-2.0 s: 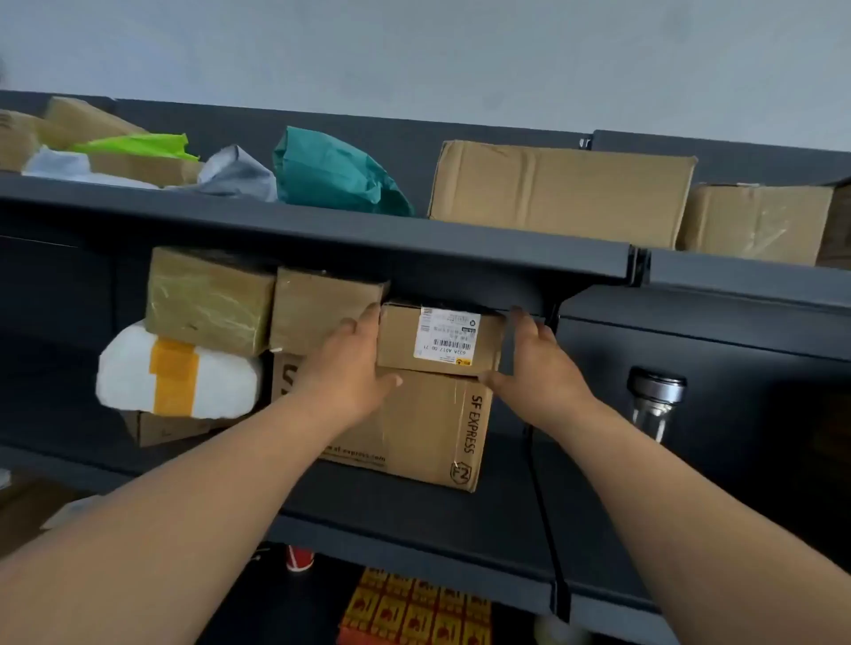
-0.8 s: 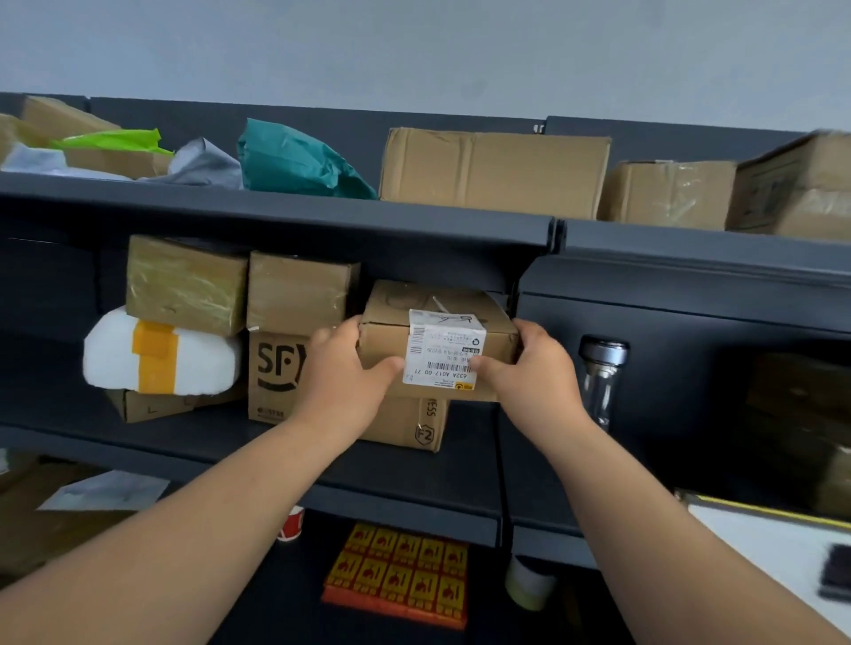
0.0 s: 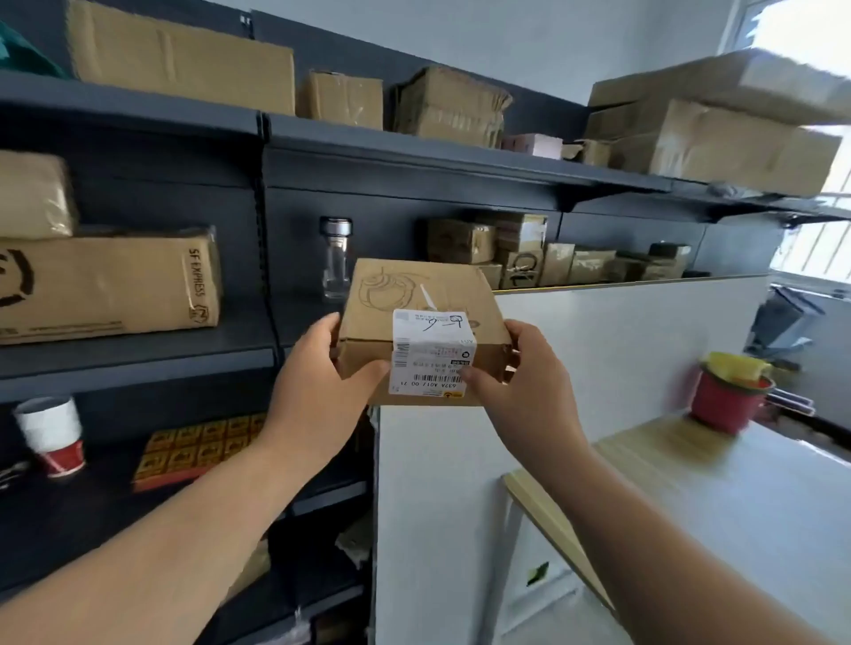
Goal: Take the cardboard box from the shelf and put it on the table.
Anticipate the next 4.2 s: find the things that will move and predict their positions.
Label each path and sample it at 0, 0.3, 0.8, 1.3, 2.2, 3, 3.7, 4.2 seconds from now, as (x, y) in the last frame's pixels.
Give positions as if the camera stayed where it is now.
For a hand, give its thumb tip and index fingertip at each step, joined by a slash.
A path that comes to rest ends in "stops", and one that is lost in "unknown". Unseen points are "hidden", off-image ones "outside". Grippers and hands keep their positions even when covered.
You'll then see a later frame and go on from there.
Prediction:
small cardboard box with scribbled top: (424, 328) (581, 383) (724, 433) (711, 450) (693, 437) stops
left hand: (388, 355)/(372, 313) (553, 396)/(553, 364) (703, 443)/(695, 418) (691, 449)/(687, 430) (660, 429)/(648, 402) (521, 355)/(494, 309) (112, 294)/(27, 213) (13, 245)/outside
right hand: (461, 367)/(486, 325) (619, 418)/(643, 385) (770, 460)/(778, 442) (745, 463)/(746, 455) (710, 451)/(722, 432) (564, 355)/(559, 320) (232, 286)/(240, 234) (74, 218)/(82, 163)

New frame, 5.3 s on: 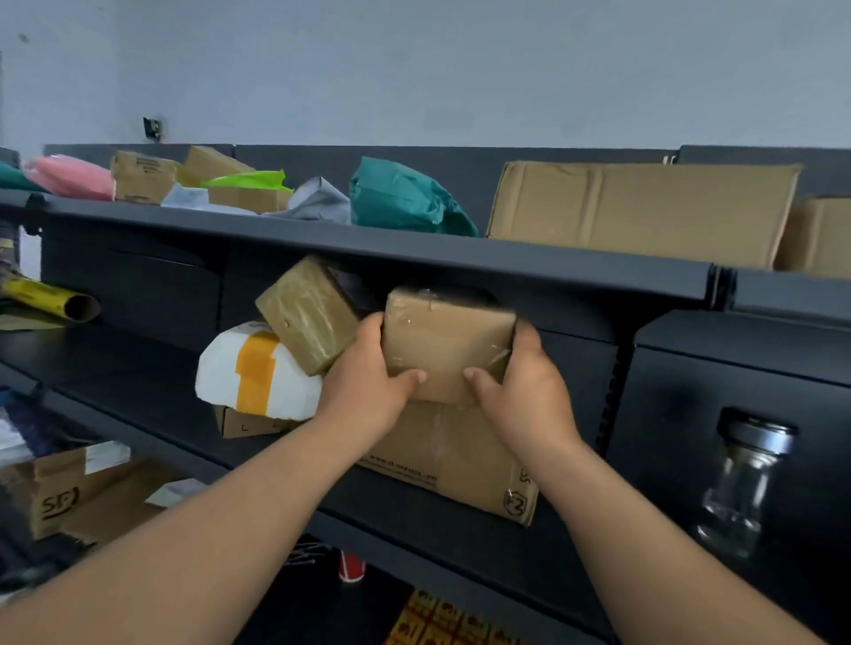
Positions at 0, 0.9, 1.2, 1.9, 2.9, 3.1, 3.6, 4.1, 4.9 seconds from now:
small brown box with clear tape: (448, 346) outside hidden hidden hidden hidden hidden hidden hidden

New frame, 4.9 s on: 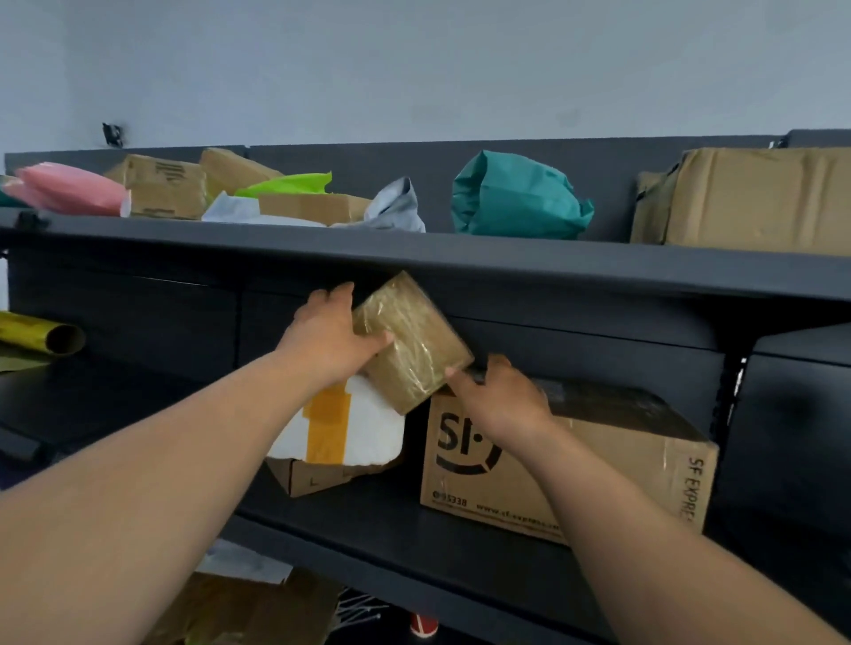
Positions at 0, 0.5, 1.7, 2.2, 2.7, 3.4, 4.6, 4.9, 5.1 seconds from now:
small box wrapped in yellowish tape: (411, 342) (362, 341) hidden hidden hidden hidden hidden hidden hidden
left hand: (394, 330)/(349, 275) (371, 346)/(352, 318) unknown
right hand: (448, 360)/(482, 359) (411, 361)/(447, 333) unknown

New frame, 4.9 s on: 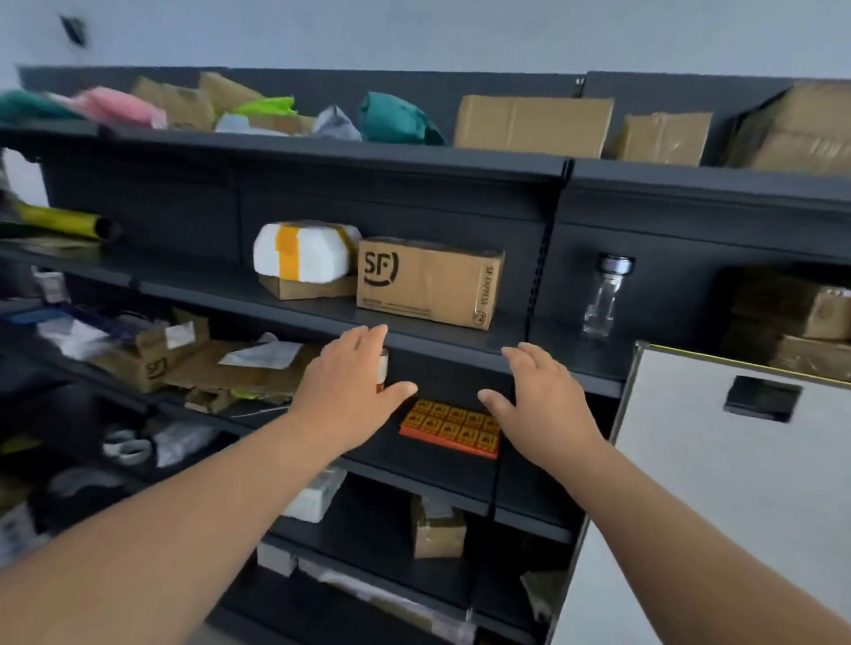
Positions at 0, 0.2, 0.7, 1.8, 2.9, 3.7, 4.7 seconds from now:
large SF Express cardboard box: (428, 283) (428, 283) (431, 283) (424, 301) outside outside outside
left hand: (416, 379)/(384, 315) (382, 336)/(350, 282) (393, 272)/(375, 246) (356, 269)/(332, 231) outside/(696, 550) outside (686, 503)/(679, 434)
right hand: (479, 385)/(505, 340) (455, 344)/(479, 306) (466, 278)/(492, 256) (456, 292)/(506, 250) outside outside (732, 540)/(772, 503)

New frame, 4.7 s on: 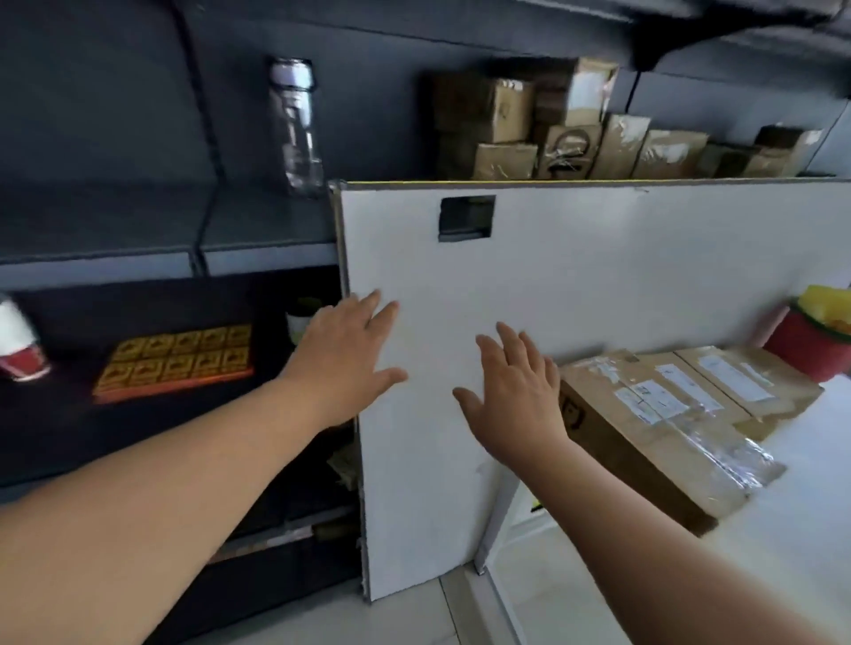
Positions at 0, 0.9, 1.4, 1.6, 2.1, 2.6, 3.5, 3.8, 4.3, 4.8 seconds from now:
white foam package with orange tape: outside outside outside outside outside outside (525, 376) (617, 343) (730, 338) (764, 340)
left hand: (412, 362)/(395, 287) outside outside outside outside outside (454, 451)/(421, 277) (572, 362)/(553, 258) (708, 338)/(698, 279) (749, 340)/(733, 298)
right hand: (457, 378)/(483, 325) outside outside outside outside outside (540, 494)/(682, 399) (612, 395)/(705, 352) (739, 365)/(798, 346) (779, 360)/(818, 347)

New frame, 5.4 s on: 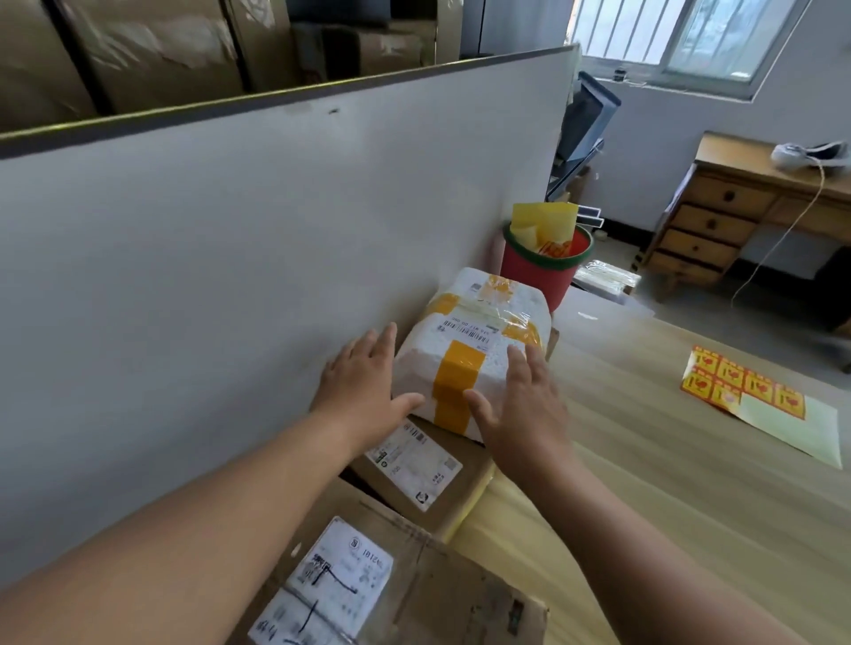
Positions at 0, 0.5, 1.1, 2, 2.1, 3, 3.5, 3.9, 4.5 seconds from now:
left hand: (424, 386)/(388, 311) outside unknown
right hand: (467, 382)/(518, 334) outside/(46, 441) unknown

